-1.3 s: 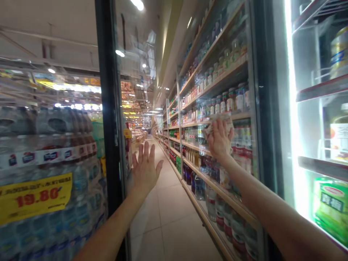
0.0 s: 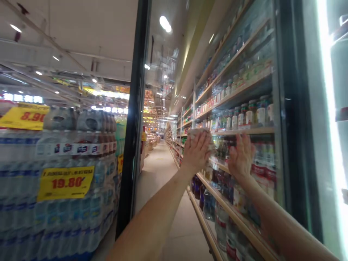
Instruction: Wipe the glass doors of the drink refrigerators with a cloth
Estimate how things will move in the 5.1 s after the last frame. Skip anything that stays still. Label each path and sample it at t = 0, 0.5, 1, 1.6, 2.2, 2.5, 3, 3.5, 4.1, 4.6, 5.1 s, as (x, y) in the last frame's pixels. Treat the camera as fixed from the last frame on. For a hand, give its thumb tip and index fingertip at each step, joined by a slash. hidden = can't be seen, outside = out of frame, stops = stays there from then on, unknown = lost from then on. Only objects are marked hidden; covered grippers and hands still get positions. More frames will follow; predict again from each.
off-white cleaning cloth: (200, 143) (213, 163) (196, 156) (201, 160) (181, 141) (193, 155) (199, 152) (196, 169) (171, 184) (165, 161) (172, 155)
left hand: (209, 151)/(208, 136) (216, 172)/(224, 160) (202, 167)/(206, 153) (205, 172)/(214, 161) (187, 153)/(192, 140) (198, 169)/(204, 157) (204, 166)/(209, 153) (199, 183)/(208, 171) (173, 194)/(182, 184) (169, 173)/(176, 161) (180, 164)/(182, 151)
right hand: (231, 149)/(237, 134) (226, 154)/(229, 140) (227, 154)/(230, 140) (228, 154)/(231, 140) (228, 154)/(231, 141) (228, 154)/(231, 141) (228, 154)/(231, 140) (228, 155)/(231, 140) (224, 159)/(224, 145) (224, 160)/(223, 146) (235, 168)/(236, 153)

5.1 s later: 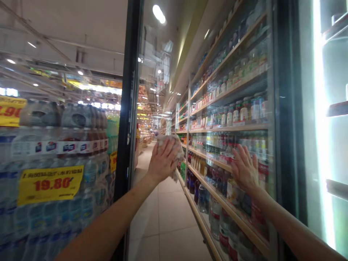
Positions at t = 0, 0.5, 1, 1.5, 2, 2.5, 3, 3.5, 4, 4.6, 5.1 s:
off-white cleaning cloth: (170, 152) (198, 134) (207, 140) (214, 161) (272, 164) (256, 171) (261, 180) (254, 187) (254, 183) (253, 173) (250, 165)
left hand: (178, 161)/(180, 147) (208, 143)/(208, 129) (218, 153)/(221, 139) (216, 171)/(214, 151) (189, 162)/(186, 145) (188, 174)/(186, 157) (186, 177)/(184, 162) stops
right hand: (232, 163)/(233, 149) (248, 171)/(251, 156) (256, 175)/(260, 160) (220, 170)/(221, 153) (257, 160)/(266, 149) (240, 169)/(248, 155) (244, 180)/(255, 167) (240, 188)/(247, 175) (241, 187)/(249, 173) (239, 176)/(250, 163) (237, 168)/(246, 154)

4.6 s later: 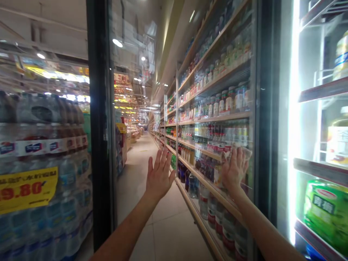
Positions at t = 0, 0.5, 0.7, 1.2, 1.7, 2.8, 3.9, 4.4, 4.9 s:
off-white cleaning cloth: (236, 159) (233, 152) (206, 158) (209, 154) (213, 144) (228, 121) (218, 101) (184, 114) (171, 107)
left hand: (175, 169)/(171, 154) (174, 169)/(171, 154) (173, 169)/(171, 154) (173, 169)/(171, 153) (173, 169)/(171, 154) (158, 139)/(156, 124) (157, 140)/(155, 125) (192, 126)/(189, 110) (178, 118)/(176, 103)
right hand: (223, 163)/(233, 150) (222, 156)/(230, 142) (203, 167)/(200, 154) (204, 163)/(200, 149) (208, 152)/(207, 139) (218, 126)/(222, 112) (204, 106)/(209, 93) (193, 117)/(196, 99) (205, 123)/(209, 107)

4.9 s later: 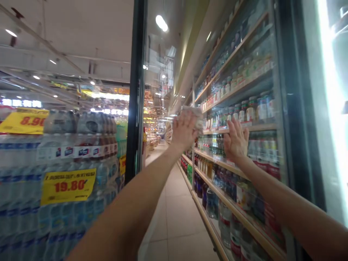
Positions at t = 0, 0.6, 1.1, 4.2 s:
off-white cleaning cloth: (190, 120) (212, 135) (214, 139) outside
left hand: (198, 131)/(195, 117) (214, 147)/(217, 134) (215, 149)/(218, 136) (261, 211)/(281, 225)
right hand: (225, 135)/(228, 120) (227, 136)/(227, 122) (228, 136)/(227, 123) (215, 149)/(208, 139)

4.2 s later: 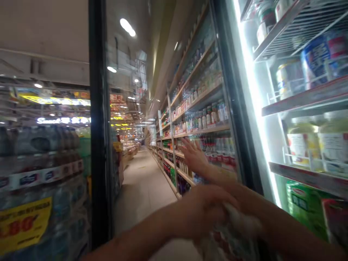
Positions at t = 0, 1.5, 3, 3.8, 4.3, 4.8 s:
off-white cleaning cloth: (231, 228) (180, 161) (181, 207) (242, 211) (225, 208) (229, 189)
left hand: (210, 198)/(225, 205) (147, 180)/(144, 167) (158, 214)/(153, 198) (162, 222)/(155, 206) stops
right hand: (184, 153)/(177, 145) (180, 170)/(174, 159) (186, 218)/(175, 209) (230, 213)/(237, 201) (214, 216)/(214, 203) (219, 197)/(220, 184)

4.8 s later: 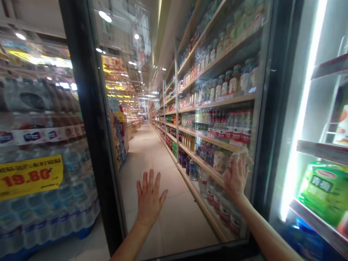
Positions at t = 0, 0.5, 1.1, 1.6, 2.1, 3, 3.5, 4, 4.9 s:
off-white cleaning cloth: (239, 163) (225, 158) (223, 154) (247, 153) (241, 145) (206, 149) (218, 141) (224, 139) (192, 147)
left hand: (164, 187)/(159, 174) (164, 188)/(159, 174) (164, 188)/(159, 174) (161, 189)/(159, 174) (159, 177)/(156, 162) (159, 178)/(156, 164) (158, 179)/(155, 164) (159, 179)/(155, 165) (153, 181)/(152, 167)
right hand: (225, 170)/(230, 158) (212, 168)/(214, 156) (217, 162)/(226, 149) (234, 155)/(244, 144) (221, 152)/(230, 140) (198, 161)/(197, 149) (206, 154)/(209, 141) (211, 150)/(214, 138) (185, 160)/(180, 148)

